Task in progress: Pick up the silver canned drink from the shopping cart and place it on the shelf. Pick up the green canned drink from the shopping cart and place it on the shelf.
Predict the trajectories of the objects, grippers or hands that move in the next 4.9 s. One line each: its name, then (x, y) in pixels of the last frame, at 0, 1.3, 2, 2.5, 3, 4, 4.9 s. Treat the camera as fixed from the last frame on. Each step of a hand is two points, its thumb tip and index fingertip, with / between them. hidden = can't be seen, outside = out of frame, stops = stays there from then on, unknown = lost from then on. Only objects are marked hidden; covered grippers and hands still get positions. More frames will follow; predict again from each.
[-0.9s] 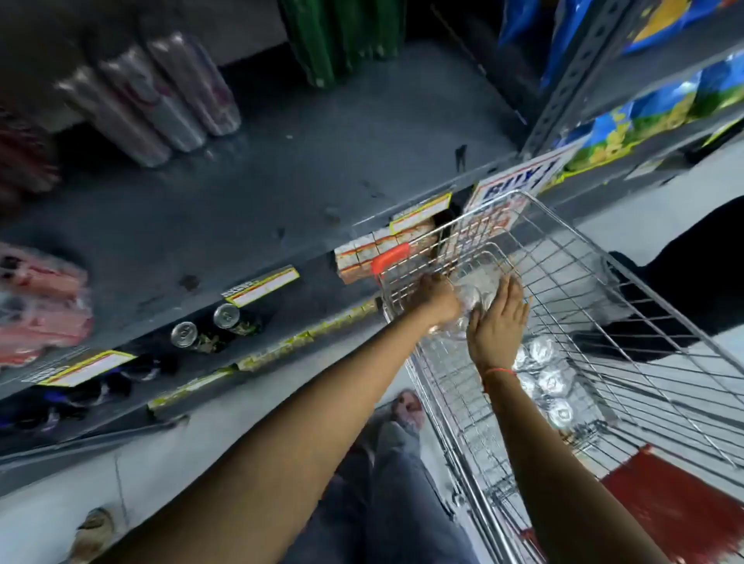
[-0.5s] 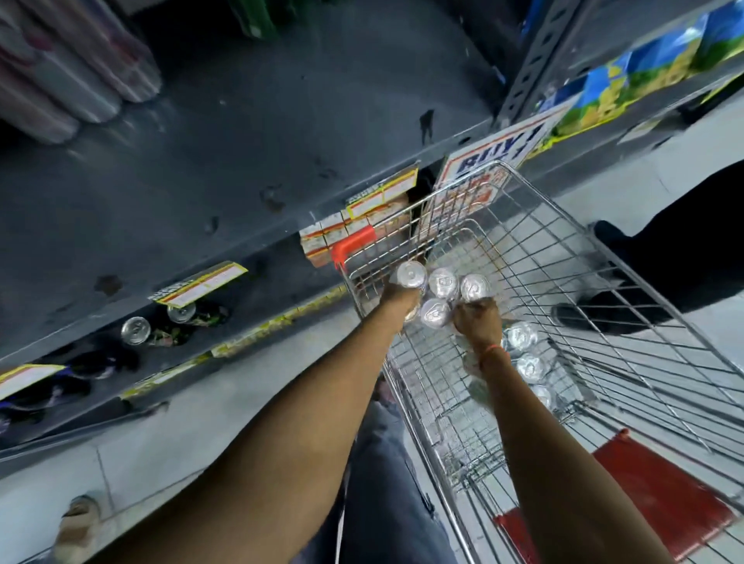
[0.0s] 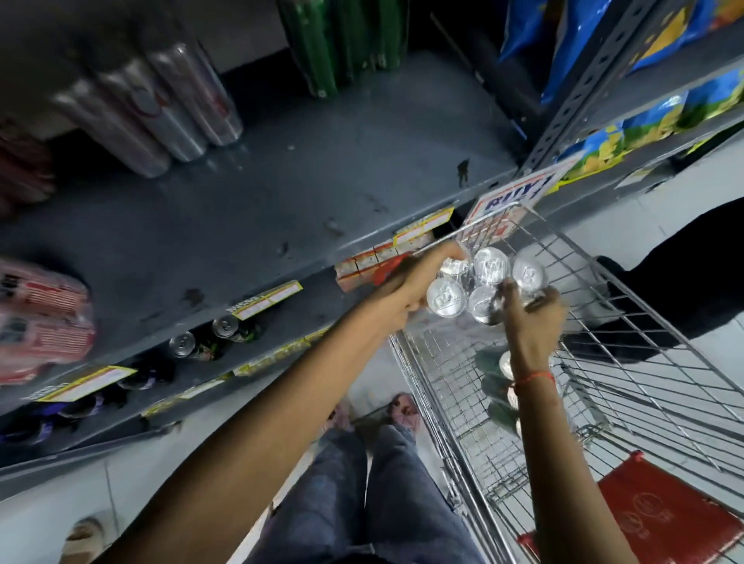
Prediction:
silver can six-pack: (479, 291) (280, 212) (193, 227) stops
green can six-pack: (511, 390) (511, 390) (511, 390) (554, 391) (533, 384) (449, 92) (438, 114)
left hand: (476, 253)/(465, 267) (97, 210)/(124, 210) (465, 317)/(454, 271) (533, 373)/(529, 345) (515, 365)/(512, 355) (390, 84)/(392, 110) (421, 184)/(390, 181)
right hand: (507, 276)/(528, 284) (197, 149)/(221, 141) (498, 316)/(516, 307) unknown

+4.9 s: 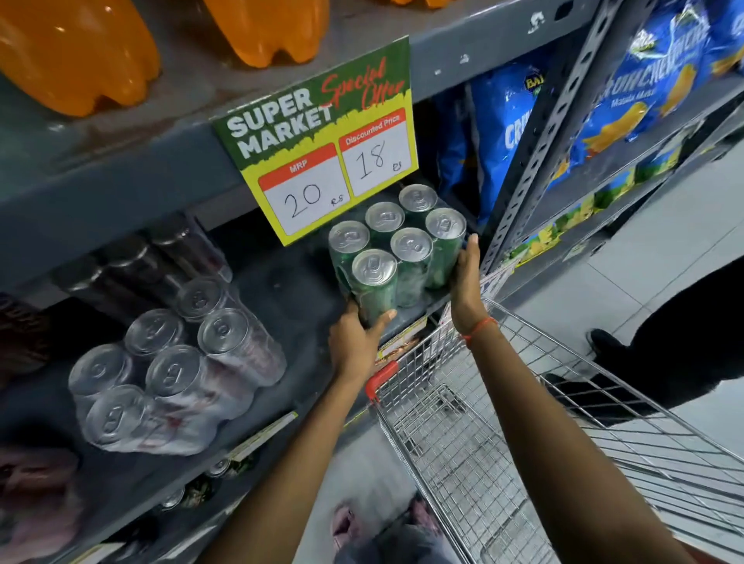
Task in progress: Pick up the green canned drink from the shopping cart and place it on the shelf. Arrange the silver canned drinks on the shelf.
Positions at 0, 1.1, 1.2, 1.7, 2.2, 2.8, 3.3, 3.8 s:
silver can six-pack: (174, 370) (174, 370) (174, 370) (174, 370) (272, 306) (268, 306) (261, 304) (235, 305)
left hand: (393, 307)/(367, 305) (395, 311)/(372, 309) (395, 311)/(371, 307) (213, 412)/(127, 383) (196, 433)/(166, 426) (190, 440)/(163, 426) stops
right hand: (466, 236)/(438, 238) (452, 284)/(438, 298) (455, 255)/(431, 266) (286, 329)/(296, 290) (250, 351)/(253, 331) (250, 362)/(253, 337) (247, 366)/(253, 338) (253, 353)/(244, 344)

